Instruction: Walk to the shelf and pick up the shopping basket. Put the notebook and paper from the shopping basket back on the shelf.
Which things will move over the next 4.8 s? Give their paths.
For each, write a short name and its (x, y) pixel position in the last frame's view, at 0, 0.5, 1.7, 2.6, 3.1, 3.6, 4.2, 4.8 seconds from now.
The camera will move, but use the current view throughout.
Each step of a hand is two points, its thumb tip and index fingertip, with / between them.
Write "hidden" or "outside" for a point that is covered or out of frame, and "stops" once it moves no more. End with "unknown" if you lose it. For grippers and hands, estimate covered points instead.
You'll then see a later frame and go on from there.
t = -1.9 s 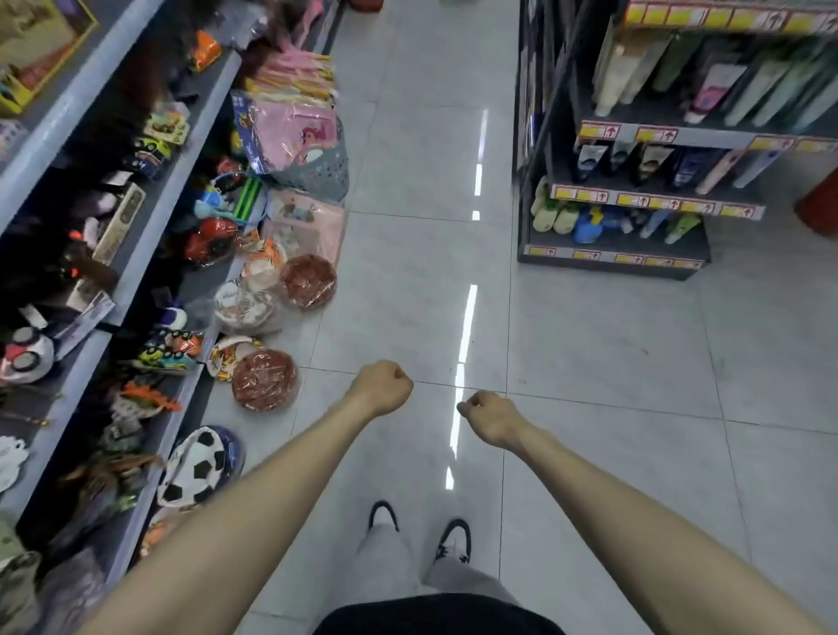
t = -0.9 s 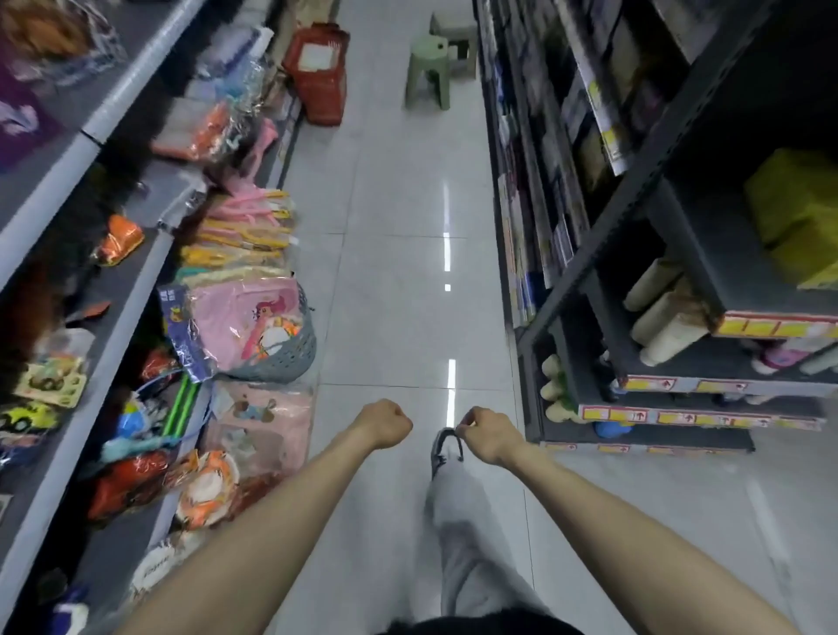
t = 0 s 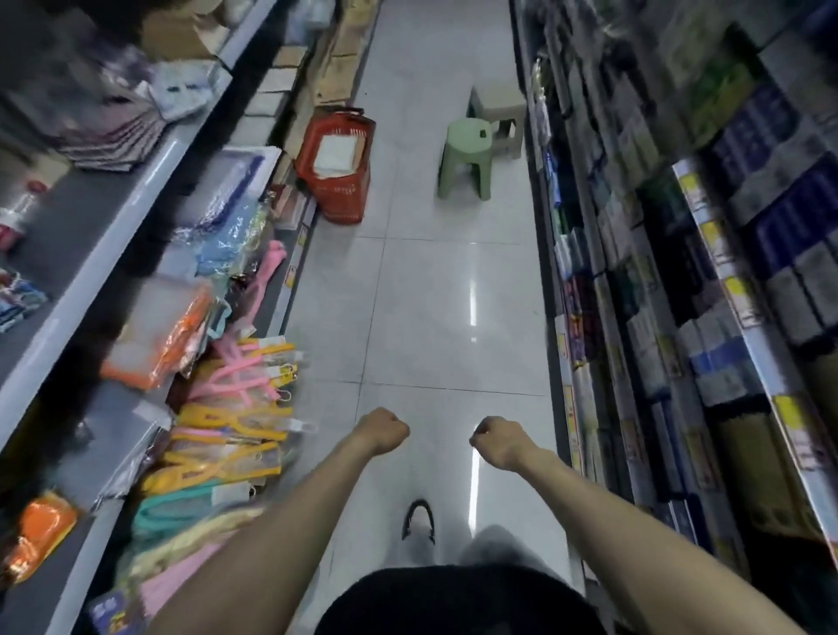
left hand: (401, 433)/(398, 439) (429, 249)/(425, 261) (392, 87)/(395, 96) unknown
right hand: (477, 438)/(476, 439) (482, 253)/(480, 261) (429, 75)/(432, 84) (352, 60)/(355, 69) (353, 86)/(352, 90) (343, 128)/(335, 130) (345, 103)/(338, 104) (357, 100)/(355, 104)

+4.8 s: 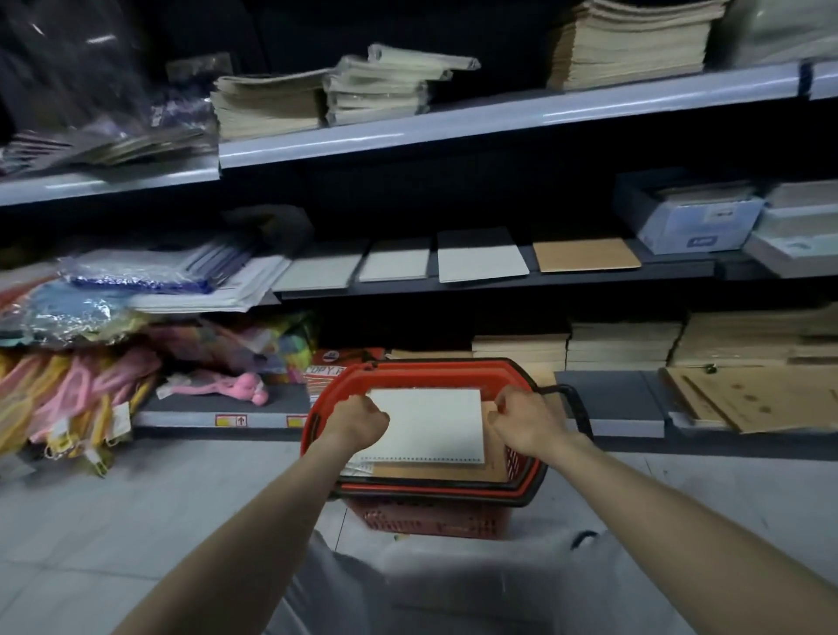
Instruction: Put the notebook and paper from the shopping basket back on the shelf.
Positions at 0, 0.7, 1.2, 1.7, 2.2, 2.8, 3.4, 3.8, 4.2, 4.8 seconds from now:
white spiral notebook: (424, 424) (426, 428) (422, 347) (365, 272) (319, 262) stops
brown kraft notebook: (445, 470) (445, 470) (445, 470) (445, 470) (445, 470) (445, 470) (445, 470) (441, 440) (465, 358) (589, 256)
left hand: (376, 417)/(373, 431) (376, 430)/(370, 440) (359, 347)/(355, 349) (349, 292)/(355, 291) (294, 285)/(275, 282) (315, 299)/(299, 289) (394, 421)/(387, 425) (389, 436)/(377, 444) (403, 361)/(408, 360) (524, 243)/(525, 245)
right hand: (495, 413)/(499, 413) (466, 423)/(477, 432) (469, 350)/(470, 338) (357, 293)/(364, 284) (348, 275)/(355, 271) (366, 295)/(372, 291) (488, 421)/(488, 424) (487, 433)/(500, 433) (523, 355)/(513, 352) (638, 284)/(631, 275)

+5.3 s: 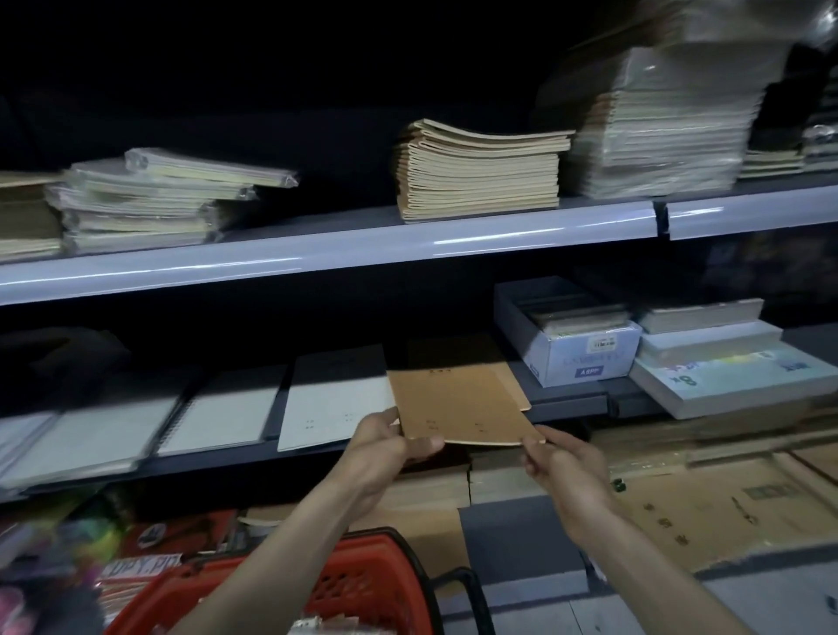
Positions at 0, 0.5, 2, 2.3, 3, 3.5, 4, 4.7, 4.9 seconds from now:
brown kraft notebook: (458, 399) (465, 380) (495, 381) stops
wrapped spiral notebook with cord: hidden hidden outside (101, 604) (39, 503) outside (42, 443) (20, 447) (20, 447)
left hand: (442, 447)/(433, 416) (438, 429)/(414, 403) outside outside/(10, 620) (14, 515)/(54, 518) outside (18, 484)/outside outside unknown
right hand: (526, 449)/(536, 435) (515, 411)/(531, 397) outside (234, 545)/(243, 545) (114, 528)/(119, 503) (120, 480)/(163, 454) (115, 486)/(156, 432) (253, 617)/(259, 630) outside

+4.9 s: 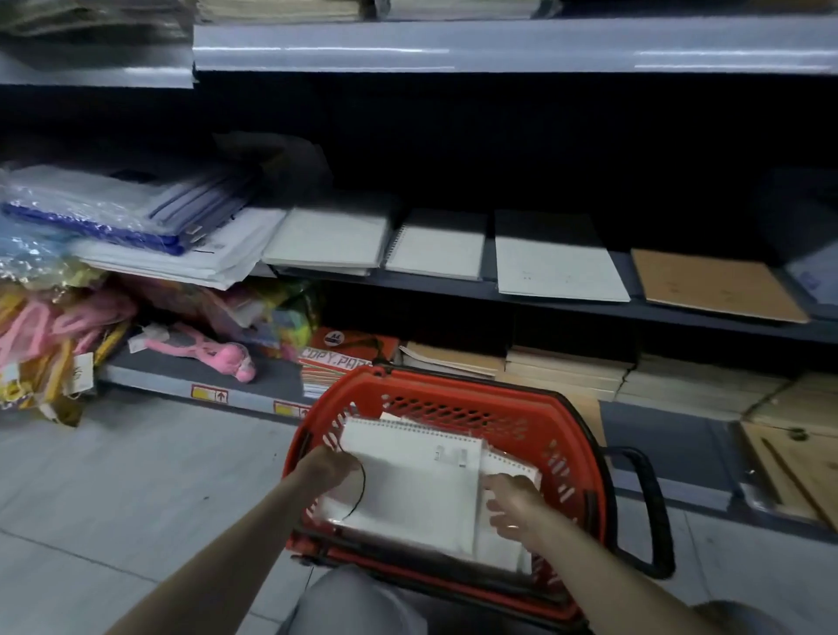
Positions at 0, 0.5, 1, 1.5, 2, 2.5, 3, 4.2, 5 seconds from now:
wrapped spiral notebook with cord and barcode: (399, 462) (421, 485) (428, 377) (389, 267) (343, 261) (332, 232) (324, 226) stops
plain wrapped spiral notebook: (504, 504) (504, 504) (504, 504) (504, 504) (504, 504) (504, 504) (504, 504) (447, 475) (380, 287)
right hand: (480, 483)/(482, 495) (482, 495)/(493, 494) (502, 387)/(494, 378) (431, 283)/(432, 275) (387, 300)/(402, 287) (357, 259)/(379, 238) (478, 401)/(469, 399) (518, 469)/(530, 448) (443, 291)/(441, 299)

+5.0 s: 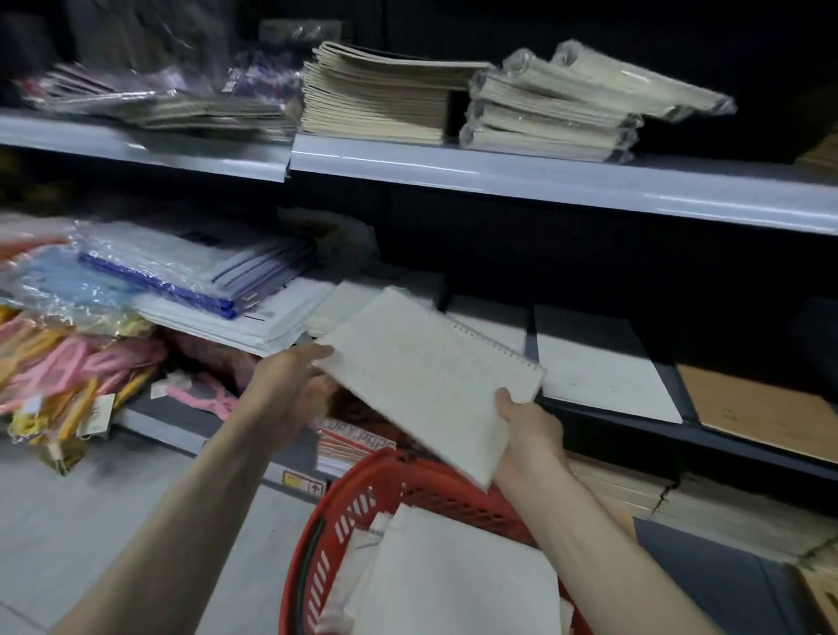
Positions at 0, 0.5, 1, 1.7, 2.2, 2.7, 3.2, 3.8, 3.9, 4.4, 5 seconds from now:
plain wrapped spiral notebook: (429, 382) (385, 331) (378, 306) stops
white paper booklets with barcode: (458, 579) (458, 579) (458, 579) (465, 603) (461, 603) (507, 537) (662, 423) (620, 383) (613, 375) (604, 359) (600, 360)
left hand: (341, 346)/(346, 353) (343, 381)/(342, 366) (331, 324)/(300, 315) (396, 584)/(382, 573) (403, 574)/(390, 581) (430, 535)/(438, 476) (543, 375)/(548, 378) (587, 429)/(573, 401) (580, 407)/(549, 379) (573, 394)/(536, 369) (419, 543)/(404, 550)
right hand: (490, 391)/(486, 399) (427, 381)/(443, 351) (400, 344)/(432, 316) (538, 618)/(550, 620) outside (563, 515)/(549, 522) (720, 446)/(717, 438) (684, 455)/(687, 432) (677, 433)/(676, 414) (670, 410)/(685, 399) (546, 596)/(557, 616)

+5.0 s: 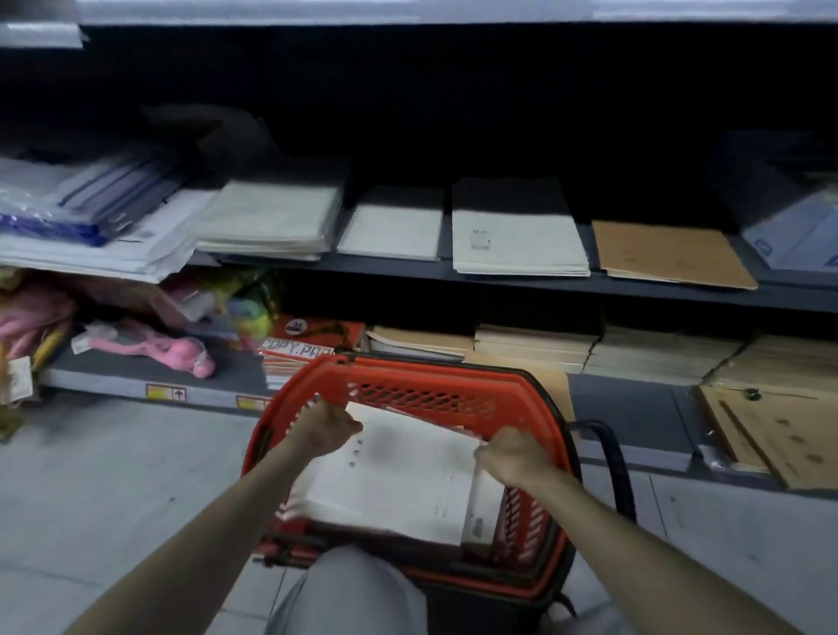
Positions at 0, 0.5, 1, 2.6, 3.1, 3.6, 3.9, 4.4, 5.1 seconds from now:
white paper booklet with printed title: (397, 473) (403, 474) (441, 350) (516, 227) stops
small wrapped spiral notebooks: hidden hidden (364, 484) (364, 484) (363, 485) (374, 492) (375, 475) (400, 384) (392, 246)
left hand: (364, 431)/(350, 438) (361, 464)/(365, 449) (358, 331)/(364, 326) (448, 283)/(446, 285) unknown
right hand: (478, 449)/(488, 462) (449, 479)/(469, 479) (504, 363)/(512, 349) (508, 291)/(507, 279) (436, 475)/(449, 480) (399, 473)/(430, 473) (403, 452)/(433, 439) (440, 365)/(448, 361) (399, 277)/(405, 279)

